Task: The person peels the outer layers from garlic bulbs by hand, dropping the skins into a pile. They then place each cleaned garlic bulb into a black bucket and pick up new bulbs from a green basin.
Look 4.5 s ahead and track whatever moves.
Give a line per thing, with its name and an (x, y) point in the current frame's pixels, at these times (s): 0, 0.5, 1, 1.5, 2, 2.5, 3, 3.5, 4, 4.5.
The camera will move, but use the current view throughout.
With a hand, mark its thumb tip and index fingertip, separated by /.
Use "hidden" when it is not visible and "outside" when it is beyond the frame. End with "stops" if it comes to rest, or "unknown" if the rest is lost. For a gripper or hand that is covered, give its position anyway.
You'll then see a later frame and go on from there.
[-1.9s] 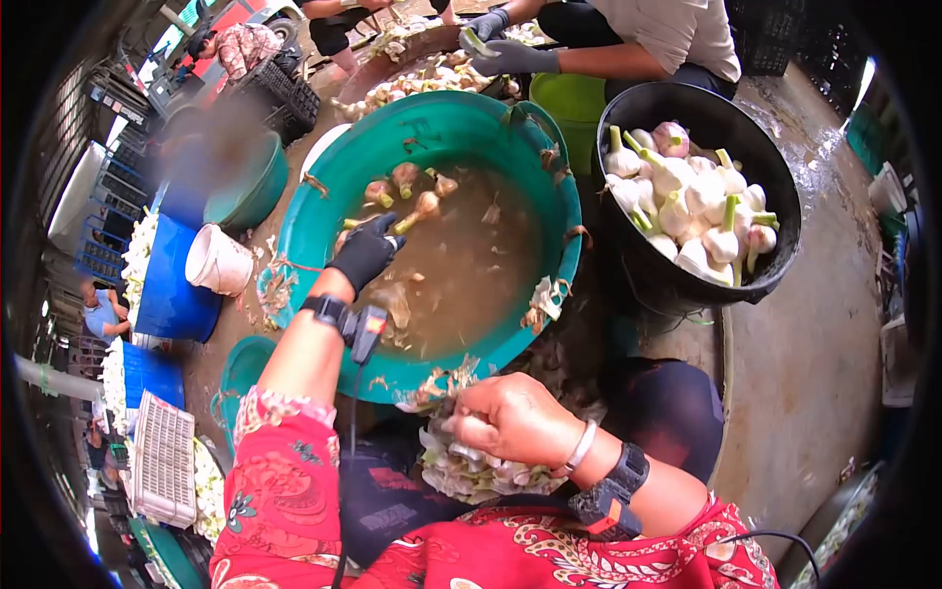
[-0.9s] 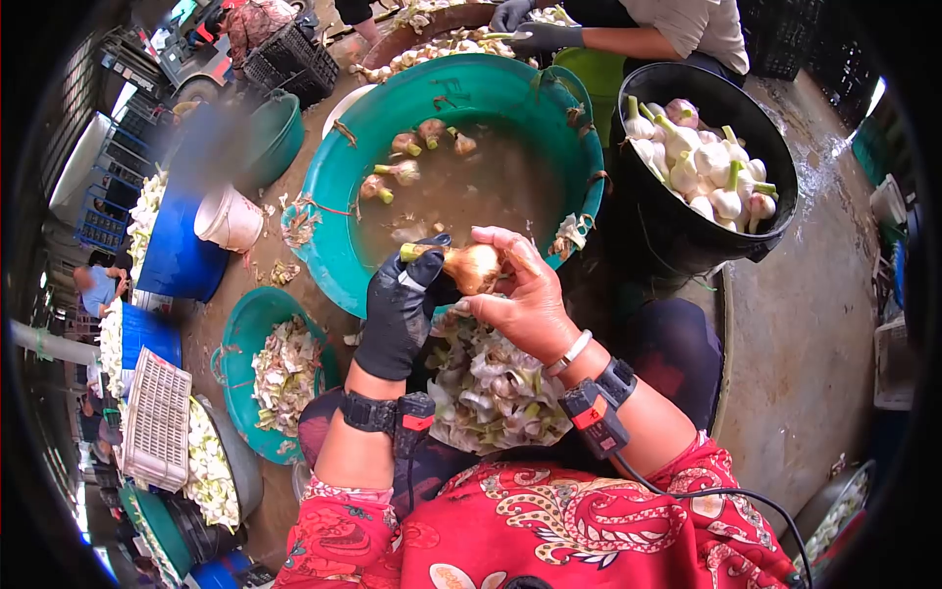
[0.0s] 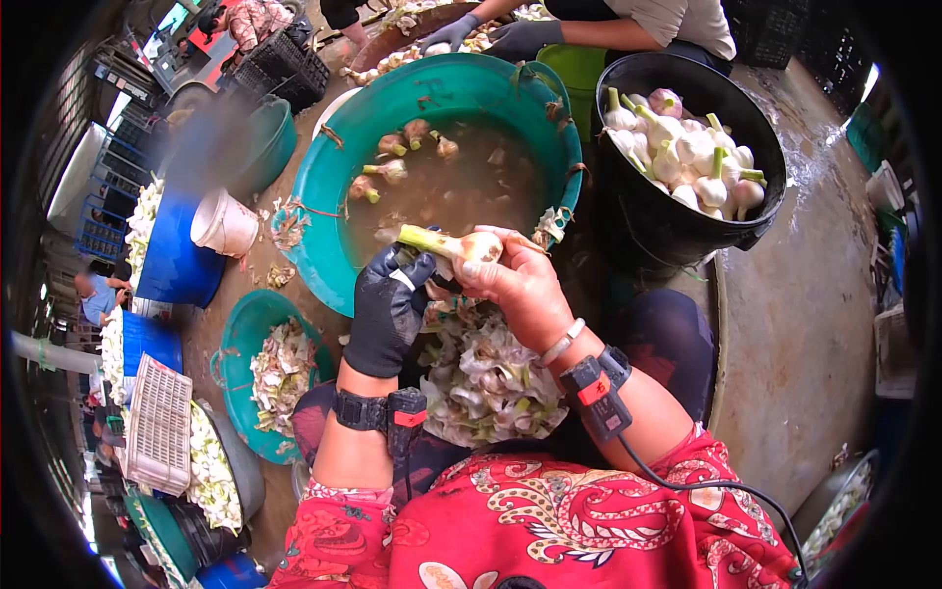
garlic bulb with green stem: (474, 252) (469, 279) (466, 289) (430, 248) (449, 256) (427, 224) (486, 144) (650, 137) stops
garlic bulb with pale stem: (361, 187) (361, 187) (361, 187) (361, 187) (361, 187) (361, 187) (361, 187) (361, 187) (365, 183) (443, 254)
left hand: (423, 252)/(437, 236) (429, 275)/(437, 259) (426, 288)/(428, 252) (377, 249)/(391, 238) (395, 252)/(407, 239) (380, 220)/(404, 216) (422, 138)/(457, 128) (353, 229)/(351, 213) (366, 198)/(369, 181) (404, 255)/(410, 233)
right hand: (465, 272)/(472, 233) (480, 251)/(457, 266) (480, 258)/(452, 274) (476, 373)/(462, 356) (473, 301)/(465, 293) (460, 313)/(493, 307) (511, 275)/(512, 276) (481, 369)/(488, 360) (464, 296)/(441, 270) (428, 283)/(445, 226)

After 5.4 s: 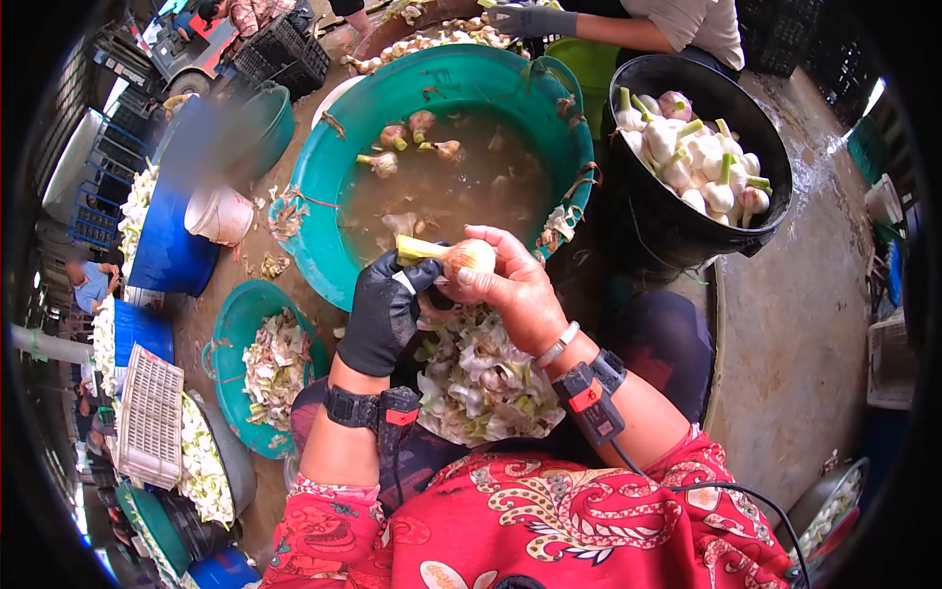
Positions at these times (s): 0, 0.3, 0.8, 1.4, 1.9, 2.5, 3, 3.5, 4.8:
garlic bulb with pale stem: (469, 262) (469, 294) (477, 261) (465, 279) (395, 233) (707, 169) stops
small garlic bulb: (449, 150) (449, 150) (449, 150) (449, 150) (449, 150) (449, 150) (451, 153) (474, 255) (469, 319)
left hand: (434, 271)/(444, 257) (425, 281)/(435, 267) (431, 273)/(437, 258) (430, 283)/(426, 243) (347, 236)/(371, 223) (411, 187)/(405, 171) (437, 166)/(438, 163) (451, 270)/(457, 256) (446, 283)/(459, 257)
right hand: (460, 275)/(468, 232) (476, 258)/(438, 275) (470, 282)/(472, 239) (467, 306)/(463, 252) (478, 358)/(471, 347) (472, 353)/(463, 332) (490, 245)/(494, 222) (471, 281)/(470, 217) (470, 280)/(456, 303)

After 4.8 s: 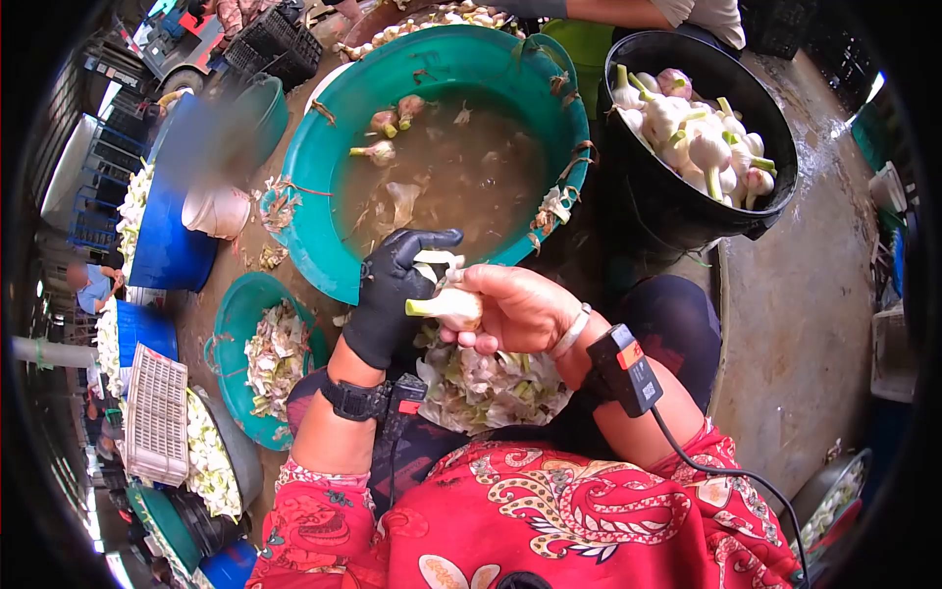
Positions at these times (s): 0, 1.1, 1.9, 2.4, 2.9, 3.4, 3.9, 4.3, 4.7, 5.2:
small garlic bulb: (458, 308) (233, 362) hidden hidden hidden hidden hidden hidden hidden hidden
pinkish white garlic bulb: (381, 152) (381, 152) (379, 153) (378, 169) (444, 242) (458, 247) (465, 252) (465, 272) (467, 289) (449, 293)
left hand: (435, 270)/(448, 242) (226, 371)/(226, 367) (355, 171)/(359, 139) (363, 181)/(356, 177) (383, 240)/(400, 229) (412, 238)/(424, 231) (414, 248)/(422, 242) (420, 262)/(427, 244) (416, 284)/(422, 257) (408, 270)/(413, 254)
right hand: (458, 266)/(445, 291) (500, 370)/(493, 366) (441, 340)/(408, 321) (455, 268)/(443, 249) (425, 269)/(426, 212) (437, 266)/(441, 222) (454, 248)/(451, 227) (464, 241)/(449, 249) (460, 255)/(426, 263) (446, 249)/(438, 250)

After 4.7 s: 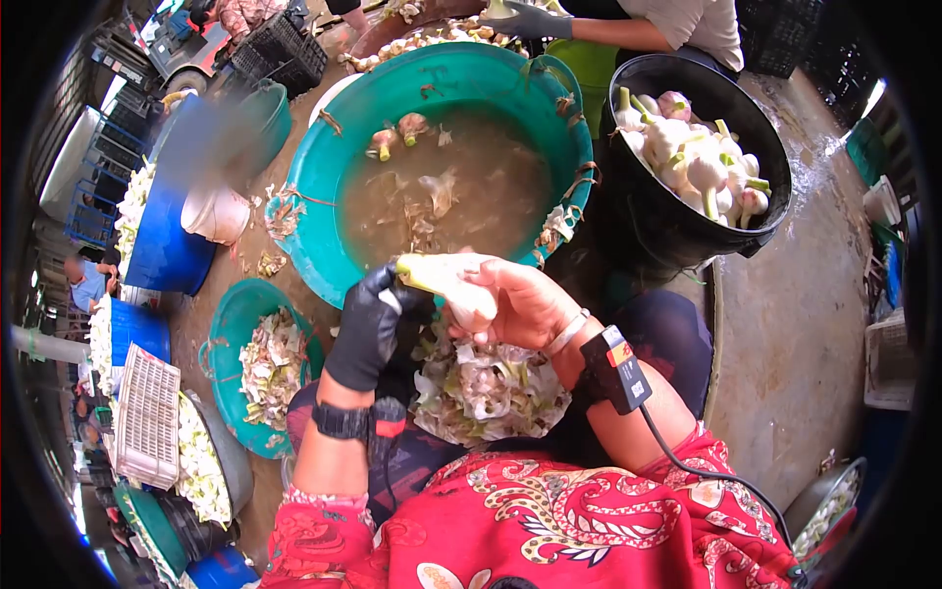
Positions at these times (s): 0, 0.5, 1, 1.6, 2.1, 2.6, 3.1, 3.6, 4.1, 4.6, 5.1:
pinkish white garlic bulb: (469, 303) (451, 307) (387, 256) (440, 189) (700, 115) stops
garlic bulb with green stem: (383, 140) (383, 140) (383, 140) (383, 140) (383, 140) (395, 140) (457, 250) (471, 267) (483, 260) (493, 262) (431, 272)
left hand: (425, 297)/(431, 270) (418, 282)/(423, 268) (333, 252)/(354, 237) (393, 166)/(432, 152) (393, 153)/(384, 156) (382, 146)/(386, 151) (408, 250)/(425, 243) (429, 272)/(439, 260) (430, 278)/(426, 270) (410, 281)/(420, 271) (385, 271)/(399, 258)
right hand: (472, 269)/(436, 276) (457, 263)/(448, 265) (457, 361)/(454, 341) (482, 298)/(483, 296) (520, 308)/(483, 283) (476, 260)/(475, 238) (447, 286)/(460, 220) (474, 268)/(474, 238) (477, 270)/(474, 242) (481, 285)/(463, 252) (501, 231)/(497, 215)

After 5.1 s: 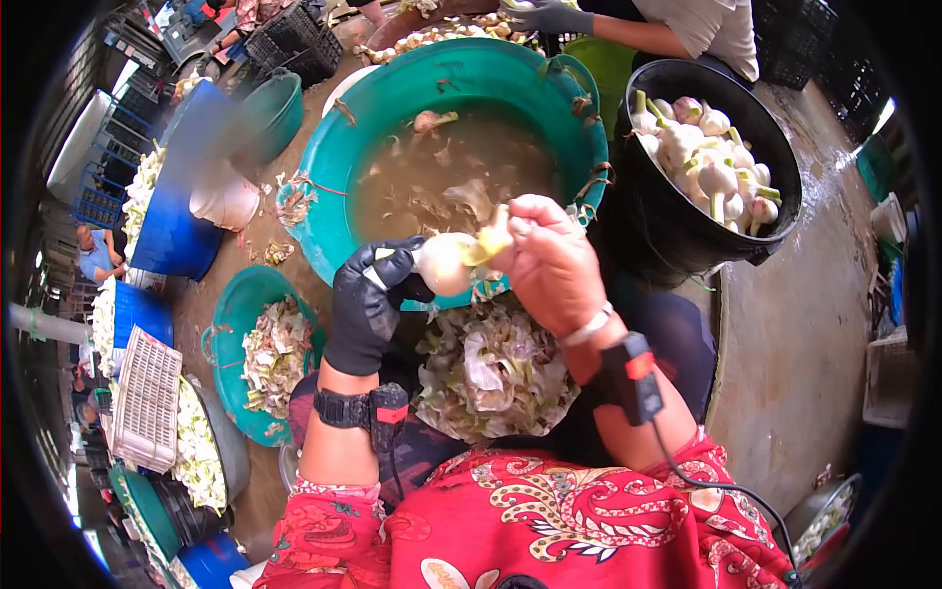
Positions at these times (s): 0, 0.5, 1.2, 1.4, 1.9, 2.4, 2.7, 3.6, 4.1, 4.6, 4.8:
garlic bulb with green stem: (446, 262) (452, 245) (471, 253) (478, 258) (440, 227) (647, 110) stops
purple-streaked garlic bulb: (427, 121) (427, 121) (427, 121) (427, 121) (427, 121) (427, 121) (434, 125) (469, 213) (480, 247) (474, 251) (477, 263)
left hand: (399, 259)/(413, 248) (414, 244)/(418, 224) (442, 252)/(441, 220) (459, 263)/(459, 229) (395, 227)/(413, 219) (424, 83)/(435, 78) (450, 133)/(444, 104) (445, 176)/(461, 186) (436, 232)/(455, 240) (442, 242)/(459, 232) (445, 262)/(456, 250)
right hand: (518, 225)/(514, 208) (484, 305)/(491, 280) (510, 268)/(514, 255) (504, 272)/(508, 259) (501, 333)/(505, 326) (495, 378)/(484, 370) (502, 317)/(488, 305) (460, 252)/(499, 169) (462, 257)/(477, 215) (459, 261)/(478, 212) (479, 248)/(479, 221)

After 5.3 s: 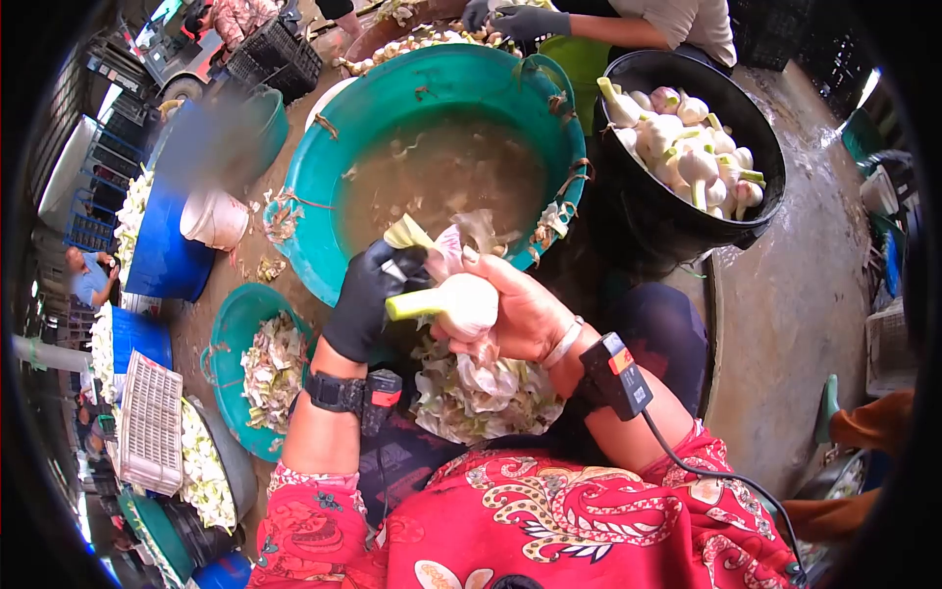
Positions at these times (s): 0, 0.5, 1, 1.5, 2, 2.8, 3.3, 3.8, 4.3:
purple-streaked garlic bulb: (467, 305) (445, 285) (376, 251) (421, 255) (452, 273) (463, 272) (468, 263) (389, 238) (466, 260)
left hand: (408, 266)/(418, 245) (404, 270)/(411, 251) (327, 250)/(345, 242) (371, 251)/(398, 240) (400, 261)/(408, 239) (446, 293)/(455, 266) (422, 275)/(427, 239) (327, 248)/(353, 233) (423, 263)/(430, 247)
right hand: (475, 250)/(443, 277) (480, 261)/(461, 253) (465, 392)/(466, 378) (468, 307)/(468, 308) (490, 269)/(483, 248) (488, 263)/(491, 258) (508, 265)/(506, 267) (486, 354)/(487, 352) (500, 255)/(491, 218)

